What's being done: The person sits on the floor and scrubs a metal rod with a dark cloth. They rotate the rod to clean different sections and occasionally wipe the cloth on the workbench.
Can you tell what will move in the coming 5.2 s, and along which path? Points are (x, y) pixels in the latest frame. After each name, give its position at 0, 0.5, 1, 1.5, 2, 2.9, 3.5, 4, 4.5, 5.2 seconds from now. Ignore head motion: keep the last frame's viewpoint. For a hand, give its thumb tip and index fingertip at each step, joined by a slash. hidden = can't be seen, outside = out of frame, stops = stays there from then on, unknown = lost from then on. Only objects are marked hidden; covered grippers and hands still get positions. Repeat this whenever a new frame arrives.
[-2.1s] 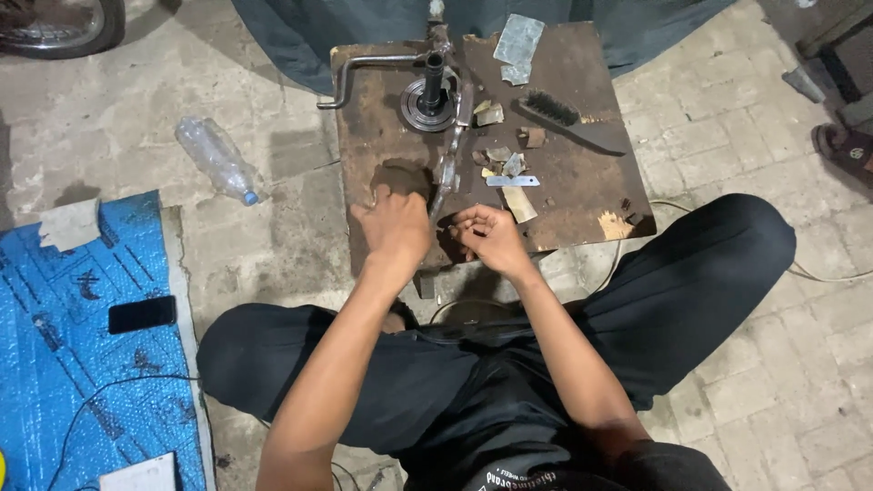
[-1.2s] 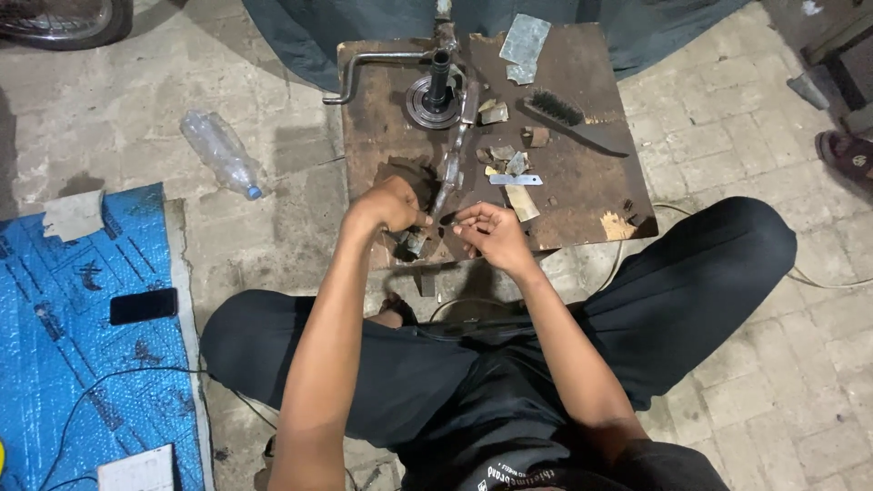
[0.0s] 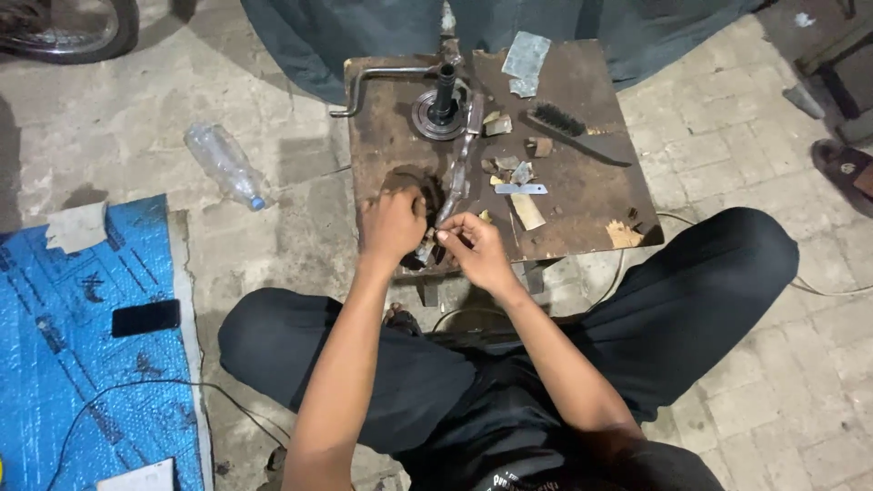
left hand: (418, 200)/(418, 204) (416, 195)/(417, 212) (408, 199)/(421, 222) (411, 200)/(417, 231) (411, 201)/(422, 224) stops
right hand: (440, 233)/(441, 229) (434, 232)/(433, 230) (436, 229)/(433, 227) (438, 234)/(434, 230) (438, 236)/(460, 230) (435, 234)/(461, 228) (434, 229)/(457, 226) (436, 231)/(462, 225) stops

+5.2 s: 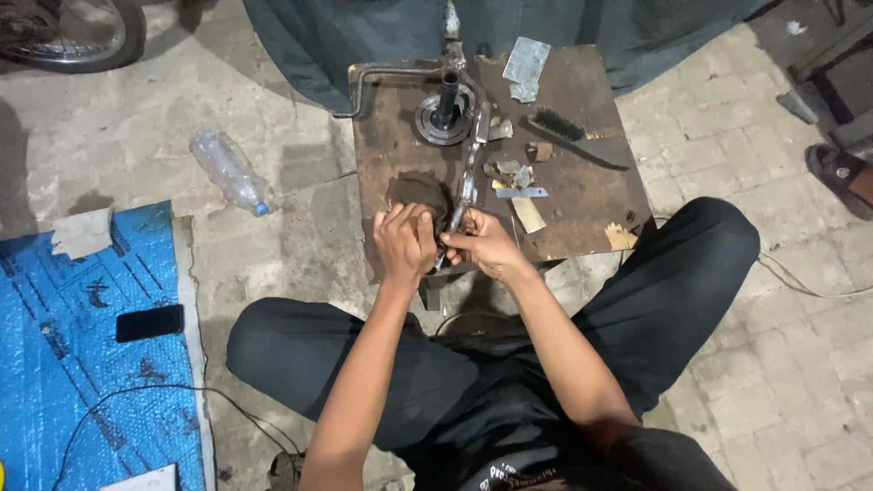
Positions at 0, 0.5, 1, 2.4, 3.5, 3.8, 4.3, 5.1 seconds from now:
right hand: (439, 238)/(467, 230) (443, 234)/(459, 230) (438, 233)/(462, 231) (438, 233)/(466, 234) (464, 238)/(461, 235) (451, 241)/(451, 238) (449, 239)/(460, 233) (450, 236)/(460, 233)

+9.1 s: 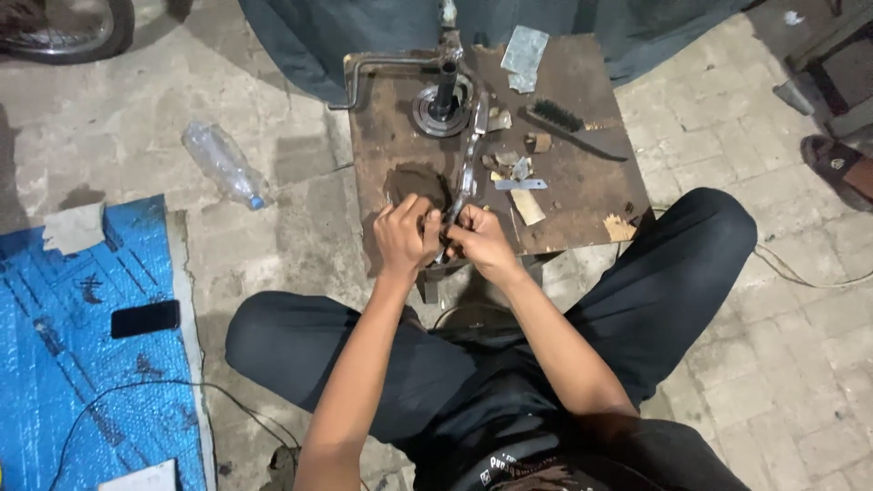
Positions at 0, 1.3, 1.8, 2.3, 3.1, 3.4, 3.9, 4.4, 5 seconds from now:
right hand: (439, 226)/(464, 230) (441, 231)/(464, 231) (436, 230)/(462, 231) (440, 232)/(462, 231) (446, 238)/(456, 231) (451, 247)/(447, 227) (450, 242)/(447, 234) (452, 238)/(451, 227) (449, 230)/(449, 221)

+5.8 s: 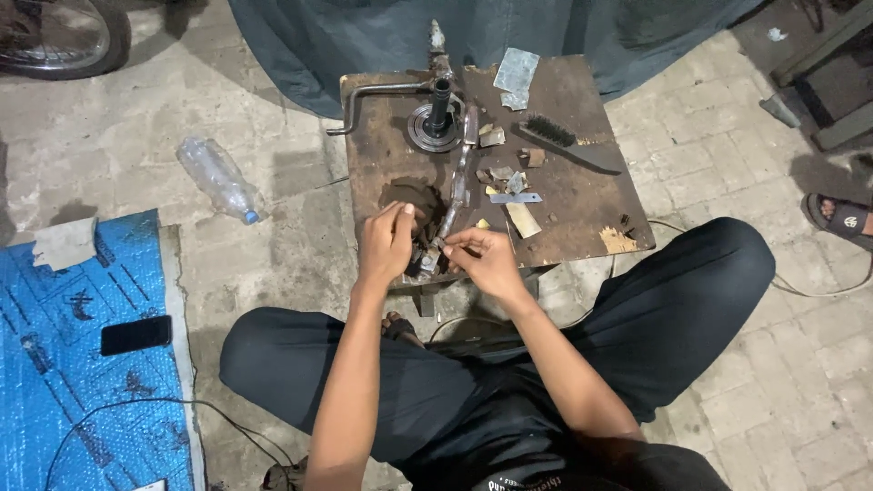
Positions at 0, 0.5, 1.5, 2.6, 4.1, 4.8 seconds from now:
left hand: (408, 205)/(421, 223) (409, 211)/(422, 230) (415, 211)/(420, 230) (426, 253)/(429, 237) (433, 255)/(437, 252) (438, 257)/(442, 256)
right hand: (447, 251)/(448, 243) (445, 260)/(435, 257) (443, 272)/(434, 263) (443, 254)/(442, 250) (442, 260)/(446, 252) (453, 261)/(451, 253)

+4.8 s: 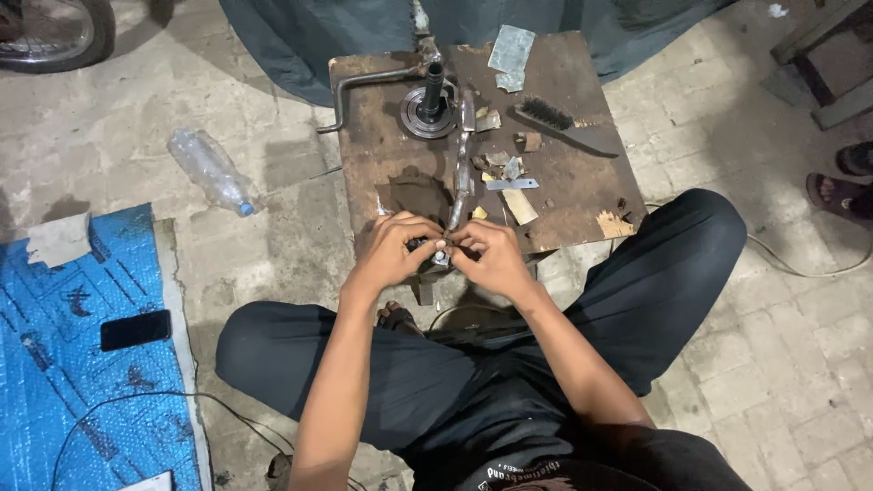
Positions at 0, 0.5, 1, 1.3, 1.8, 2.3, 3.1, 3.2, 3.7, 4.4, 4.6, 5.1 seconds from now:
left hand: (437, 246)/(440, 244) (437, 243)/(440, 243) (437, 246)/(440, 247) (438, 246)/(439, 247) (435, 244)/(436, 249) (433, 242)/(438, 247) (434, 248)/(437, 246) (434, 248)/(437, 245) (432, 239)/(442, 242) (429, 235)/(434, 245) (429, 230)/(433, 247) (431, 226)/(424, 251)

